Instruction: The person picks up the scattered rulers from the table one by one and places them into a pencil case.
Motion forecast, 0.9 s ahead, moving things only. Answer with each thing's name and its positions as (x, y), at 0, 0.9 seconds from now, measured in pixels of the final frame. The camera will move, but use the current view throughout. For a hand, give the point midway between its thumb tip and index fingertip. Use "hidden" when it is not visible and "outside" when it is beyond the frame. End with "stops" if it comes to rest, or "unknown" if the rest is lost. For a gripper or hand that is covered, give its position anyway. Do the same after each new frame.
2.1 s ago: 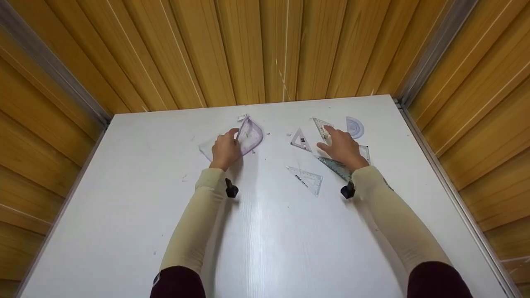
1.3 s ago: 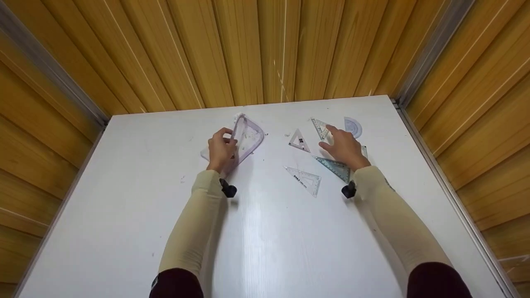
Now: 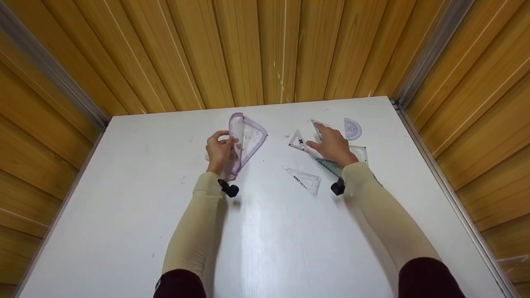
right hand: (315, 135) (303, 137)

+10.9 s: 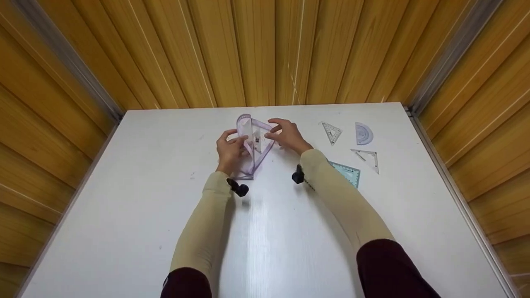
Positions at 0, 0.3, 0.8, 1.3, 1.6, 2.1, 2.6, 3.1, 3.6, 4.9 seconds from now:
right hand: (271, 131) (277, 132) (285, 134) (293, 141) (302, 147) (312, 156) (320, 166) (317, 179) (316, 185) (317, 188)

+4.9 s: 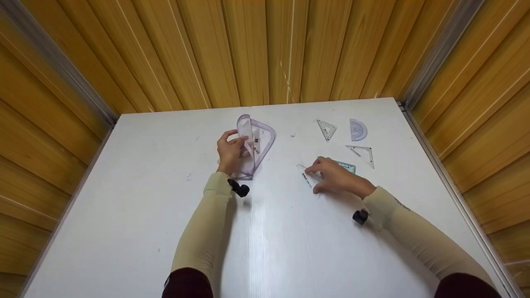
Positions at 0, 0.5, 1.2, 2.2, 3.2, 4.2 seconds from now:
long clear set square with black lettering: (313, 178) (314, 178) (316, 171) (317, 157) (315, 146) (307, 141)
right hand: (314, 185) (318, 182) (320, 173) (320, 156) (319, 145) (311, 137)

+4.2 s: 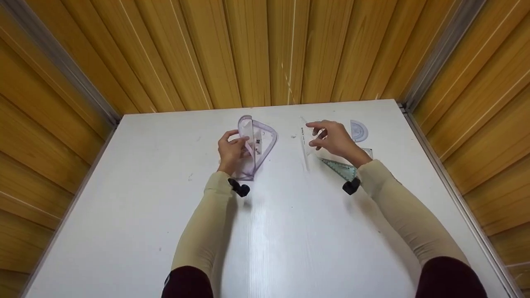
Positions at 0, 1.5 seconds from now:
long clear set square with black lettering: (307, 142) (285, 131)
right hand: (312, 138) (290, 127)

